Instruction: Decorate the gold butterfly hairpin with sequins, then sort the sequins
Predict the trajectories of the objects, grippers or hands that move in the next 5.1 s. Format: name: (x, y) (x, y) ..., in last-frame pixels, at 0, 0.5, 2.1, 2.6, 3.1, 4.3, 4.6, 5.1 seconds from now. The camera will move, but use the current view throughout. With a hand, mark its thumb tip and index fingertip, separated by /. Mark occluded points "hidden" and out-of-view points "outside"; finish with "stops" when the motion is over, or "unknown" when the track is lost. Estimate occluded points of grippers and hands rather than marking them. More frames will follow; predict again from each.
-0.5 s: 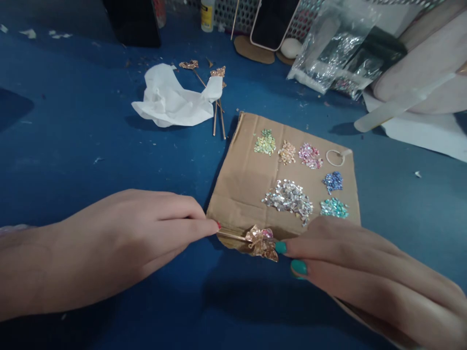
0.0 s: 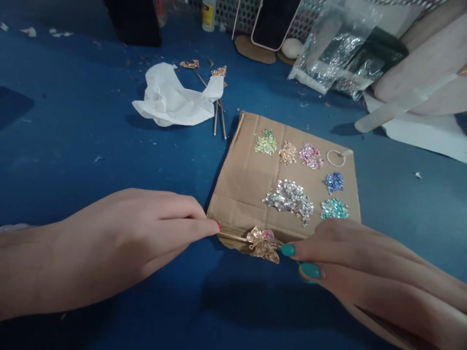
gold butterfly hairpin: (260, 243) (259, 246) (266, 279) hidden hidden (271, 288) (270, 293) (272, 301)
metal tweezers: hidden (379, 286) (333, 224) (330, 251) (387, 246) (334, 271) (350, 294) (364, 287)
left hand: (185, 229)/(219, 235) (176, 232)/(221, 235) (182, 270)/(225, 266) unknown

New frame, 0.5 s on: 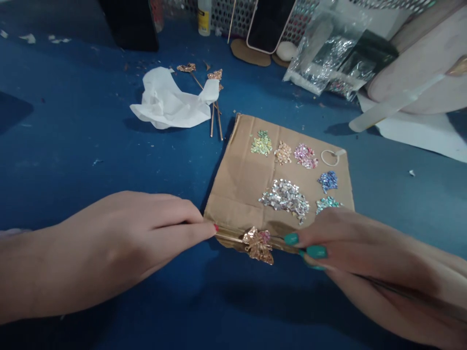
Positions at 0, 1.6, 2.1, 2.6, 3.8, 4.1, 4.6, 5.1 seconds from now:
gold butterfly hairpin: (255, 244) (261, 275) hidden hidden (268, 285) (267, 290) (269, 298) (268, 300)
metal tweezers: (369, 280) (324, 221) (322, 247) (375, 240) (327, 267) (342, 288) (355, 282) (370, 275)
left hand: (174, 232)/(218, 234) (179, 269)/(222, 264) unknown
right hand: (317, 265)/(305, 264) (286, 239)/(293, 250) (285, 255)/(290, 270) (320, 233)/(304, 237) (313, 266)/(301, 273) (323, 288)/(306, 292) (343, 279)/(314, 268) (349, 278)/(327, 256)

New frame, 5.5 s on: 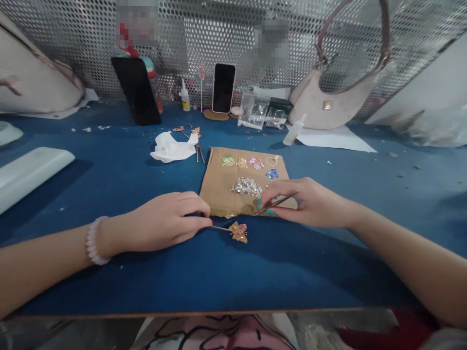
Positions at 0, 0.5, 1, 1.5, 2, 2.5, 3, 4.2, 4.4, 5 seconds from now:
gold butterfly hairpin: (236, 231) (236, 232) (235, 240) stops
metal tweezers: (274, 203) (278, 204) (267, 219) (267, 225) (269, 238) (268, 243) (269, 241) (268, 239) (270, 241) (272, 223)
right hand: (273, 209)/(262, 209) (276, 207)/(266, 210) (258, 227)/(254, 231) (257, 231)/(254, 238) (259, 236)/(254, 247) (260, 237)/(253, 250) (261, 236)/(255, 250) (261, 237)/(254, 247) (261, 235)/(254, 248) (262, 232)/(255, 233)

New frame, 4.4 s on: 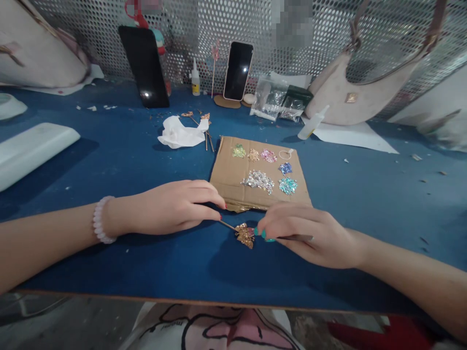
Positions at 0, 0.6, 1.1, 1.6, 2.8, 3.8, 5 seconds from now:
metal tweezers: (286, 237) (289, 219) (287, 224) (283, 222) (282, 222) (284, 214) (279, 225)
left hand: (208, 215)/(221, 220) (206, 215)/(221, 220) (207, 215)/(220, 220) (207, 215)/(220, 220) (206, 216)/(220, 221) (198, 228)/(207, 237) unknown
right hand: (275, 231)/(267, 243) (276, 228)/(269, 228) (274, 232)/(259, 221) (275, 231)/(269, 232) (273, 228)/(269, 232) (274, 219)/(268, 222) (275, 231)/(263, 226)

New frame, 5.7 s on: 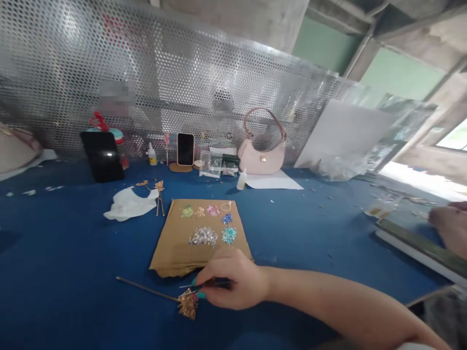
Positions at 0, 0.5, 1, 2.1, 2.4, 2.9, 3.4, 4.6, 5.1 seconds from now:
metal tweezers: (207, 286) (205, 286) (208, 281) (215, 262) (215, 256) (218, 249) (218, 250) (208, 300) (202, 319)
right hand: (200, 291)/(196, 289) (200, 290)/(193, 291) (199, 292)/(194, 289) (202, 269)/(203, 271) (204, 264)/(204, 267) (207, 256)/(207, 259) (206, 258)/(208, 260) (180, 349)/(204, 319) outside/(202, 341)

